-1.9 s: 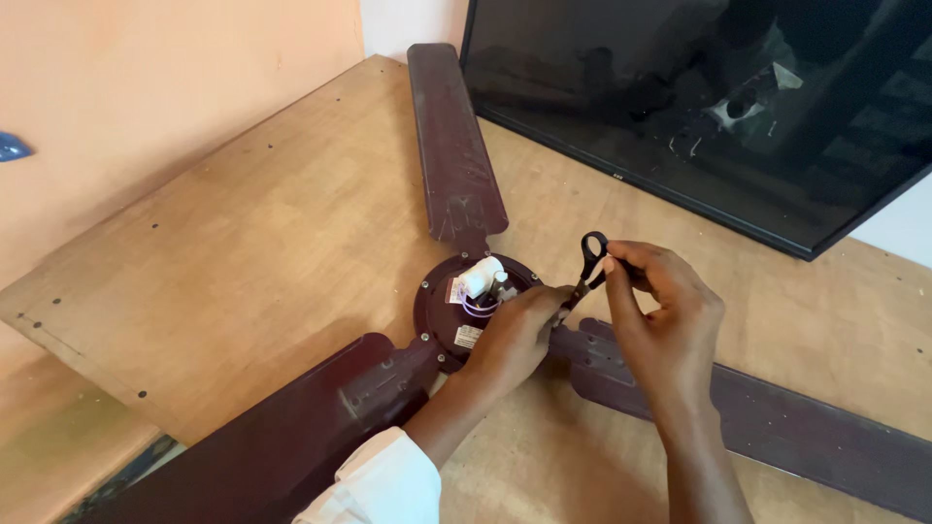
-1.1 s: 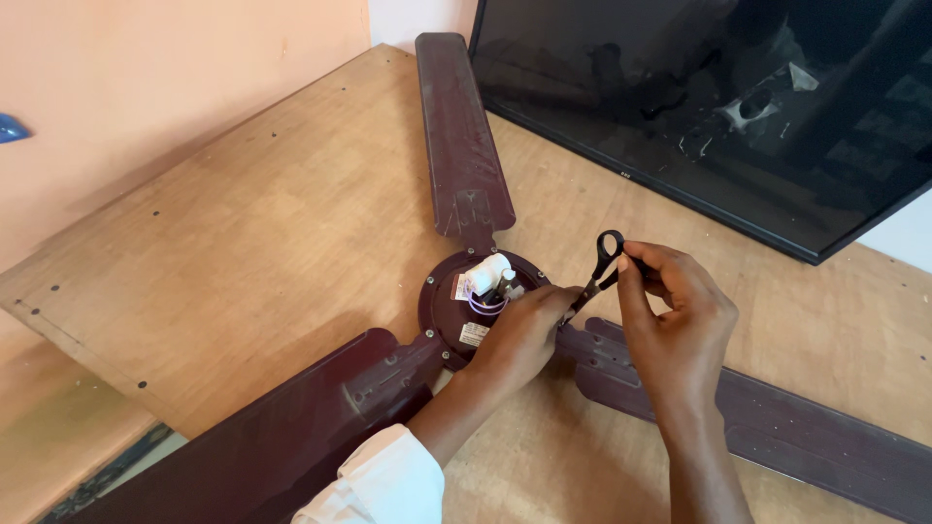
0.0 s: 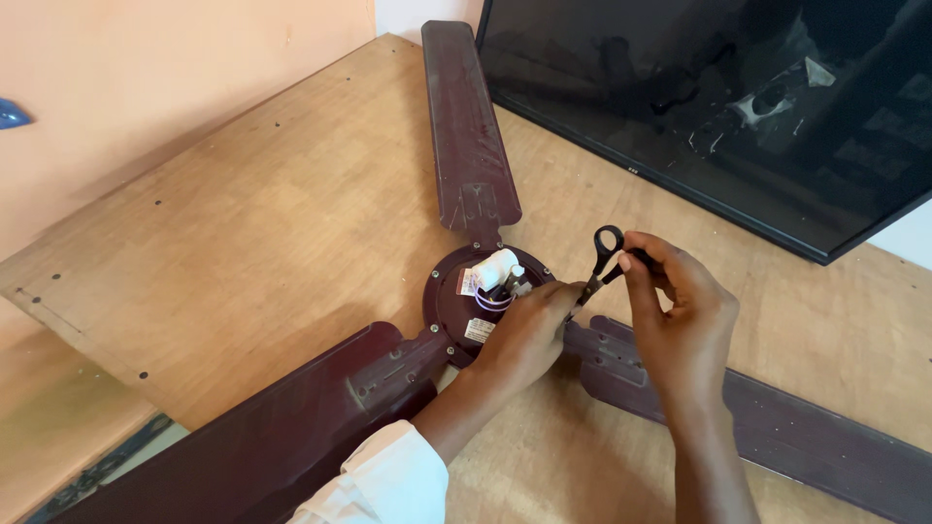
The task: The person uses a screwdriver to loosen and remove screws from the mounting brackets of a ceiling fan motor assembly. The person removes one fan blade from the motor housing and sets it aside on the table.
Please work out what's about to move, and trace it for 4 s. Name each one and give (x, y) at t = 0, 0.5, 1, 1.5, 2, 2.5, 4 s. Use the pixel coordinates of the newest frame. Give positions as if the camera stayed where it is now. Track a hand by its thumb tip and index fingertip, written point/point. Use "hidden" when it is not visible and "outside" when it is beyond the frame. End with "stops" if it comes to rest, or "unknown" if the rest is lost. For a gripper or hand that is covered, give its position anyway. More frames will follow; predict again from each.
black-handled scissors: (594, 282) (592, 286) (594, 293) (602, 297) (610, 297) (609, 292) (603, 288)
right hand: (625, 256)/(636, 233) (627, 265)/(623, 250) (631, 278)/(622, 269) (646, 279)/(630, 274) (654, 272)/(632, 259) (637, 268)/(637, 238) (633, 281)/(620, 260)

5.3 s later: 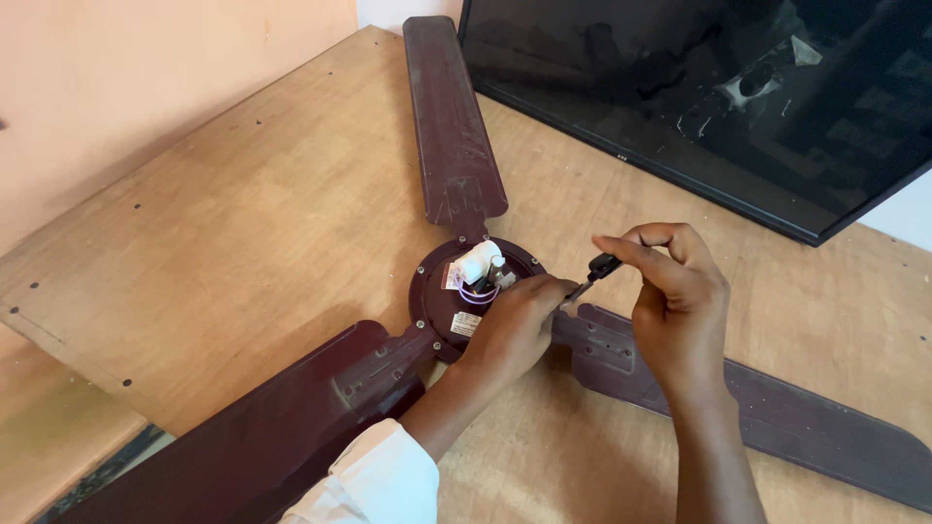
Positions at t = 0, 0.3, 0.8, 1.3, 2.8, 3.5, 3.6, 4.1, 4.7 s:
right hand: (651, 272)/(602, 238) (648, 265)/(597, 240) (602, 269)/(603, 242) (649, 249)/(626, 214) (622, 261)/(591, 248) (632, 245)/(630, 202) (631, 245)/(610, 218) (626, 250)/(612, 227) (628, 252)/(604, 223)

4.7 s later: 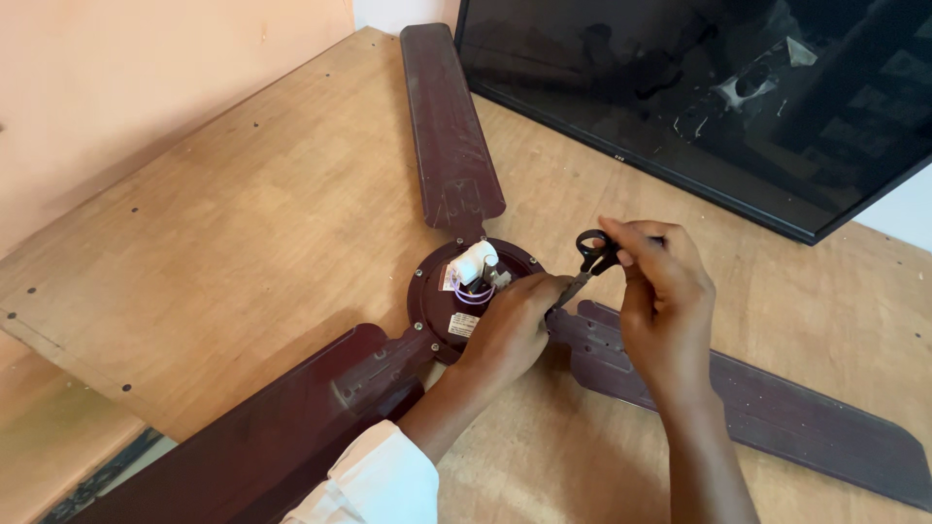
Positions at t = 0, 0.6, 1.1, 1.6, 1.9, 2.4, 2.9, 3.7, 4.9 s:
right hand: (627, 253)/(603, 224) (619, 250)/(605, 229) (629, 244)/(619, 213) (608, 260)/(622, 223) (634, 246)/(635, 215) (591, 255)/(608, 229) (643, 246)/(643, 200) (619, 248)/(612, 224) (628, 248)/(614, 213)

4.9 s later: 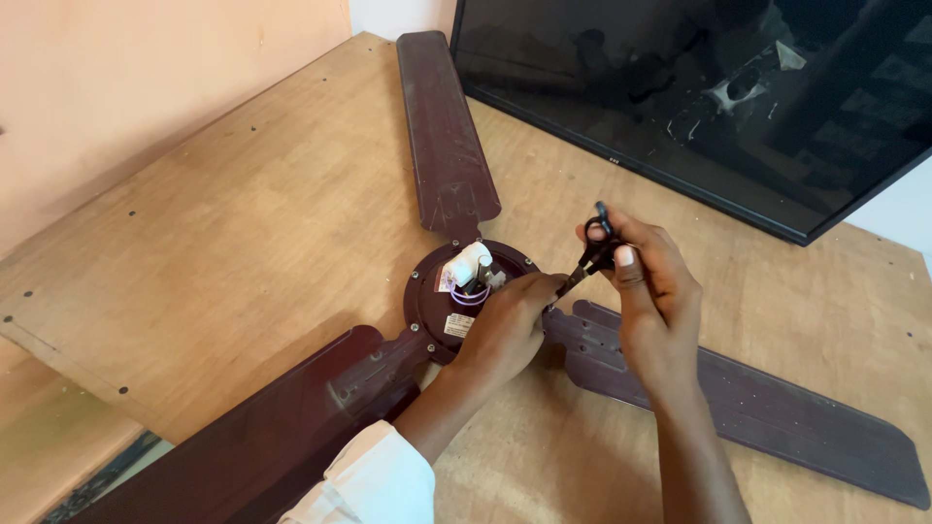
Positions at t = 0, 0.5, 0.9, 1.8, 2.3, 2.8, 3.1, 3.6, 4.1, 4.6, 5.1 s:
left hand: (534, 310)/(566, 280) (533, 316)/(568, 286) (530, 316)/(565, 288) (534, 313)/(569, 285) (534, 316)/(564, 290) (535, 316)/(563, 288) (538, 310)/(564, 289) (543, 312)/(561, 291) (549, 311)/(562, 290) (553, 308)/(562, 292) (544, 307)/(562, 292)
right hand: (620, 247)/(606, 213) (626, 250)/(612, 230) (596, 262)/(610, 227) (616, 270)/(592, 237) (612, 250)/(603, 227) (595, 260)/(613, 234) (623, 249)/(626, 221) (589, 252)/(636, 227) (585, 252)/(632, 224) (594, 254)/(616, 233) (596, 260)/(605, 235)

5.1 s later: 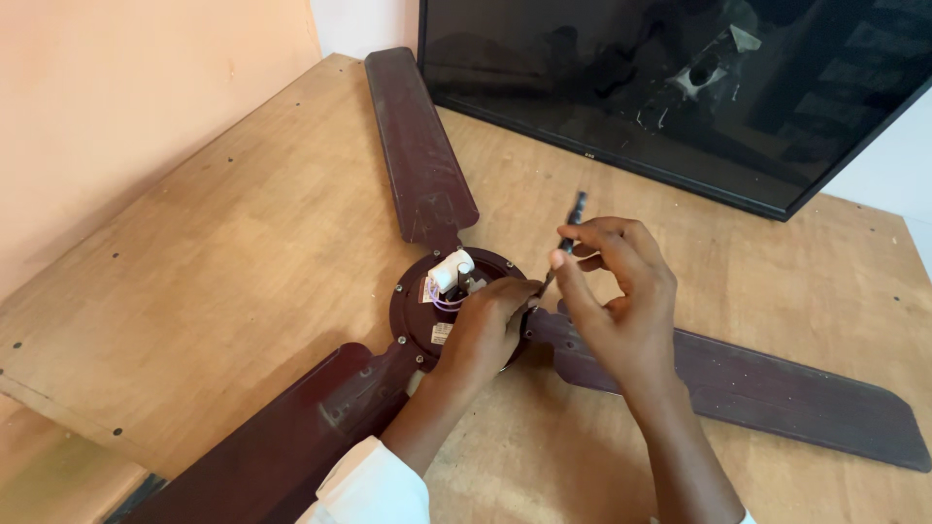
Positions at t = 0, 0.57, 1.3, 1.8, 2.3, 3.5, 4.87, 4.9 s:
black-handled scissors: (558, 259) (554, 257) (552, 256) (554, 257) (568, 257) (573, 277) (648, 276) (649, 274)
left hand: (522, 304)/(539, 287) (518, 304)/(537, 286) (516, 302)/(536, 284) (517, 305)/(539, 282) (510, 314)/(541, 282) (516, 318)/(540, 285) (541, 312)/(552, 300) (543, 311)/(552, 298)
right hand: (560, 254)/(567, 229) (569, 251)/(575, 215) (589, 234)/(596, 198) (590, 242)/(587, 205) (581, 233)/(588, 205) (552, 258)/(575, 243) (698, 229)/(697, 232) (702, 227)/(701, 230)

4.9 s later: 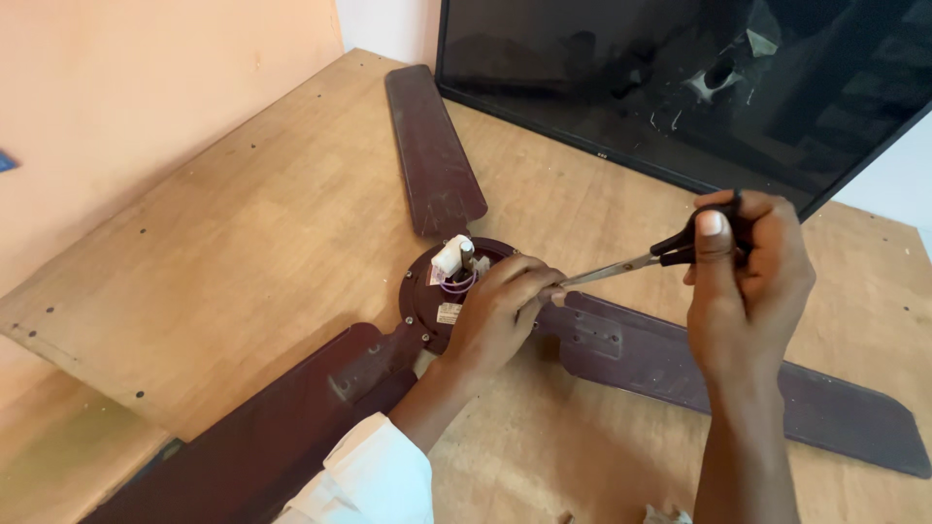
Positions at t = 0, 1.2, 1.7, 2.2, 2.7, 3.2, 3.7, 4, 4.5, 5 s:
black-handled scissors: (655, 256) (683, 266) (671, 275) (663, 272) (657, 273) (642, 273) (649, 276) (639, 277) (630, 276) (622, 272)
maroon fan blade: (724, 374) (748, 386) (823, 414) (858, 426) (841, 436) stops
maroon ceiling fan motor with blades: (463, 294) (463, 294) (463, 294) (463, 294) (463, 294) (476, 302) (442, 375) (425, 438) (416, 463) (416, 449)
left hand: (551, 294)/(560, 282) (541, 350)/(571, 307) (629, 383)/(645, 358) (653, 381)/(664, 366) (535, 340)/(506, 298) (498, 284)/(452, 245) (464, 368)/(423, 310) (441, 440)/(417, 361) (454, 473)/(428, 382) (447, 443)/(411, 376)
right hand: (707, 210)/(707, 214) (743, 219)/(737, 219) (708, 226)/(705, 223) (698, 221)/(696, 222) (697, 222)/(696, 221) (673, 226)/(671, 227) (684, 227)/(681, 225) (677, 229)/(674, 227) (665, 226)/(661, 224) (652, 222)/(652, 221)

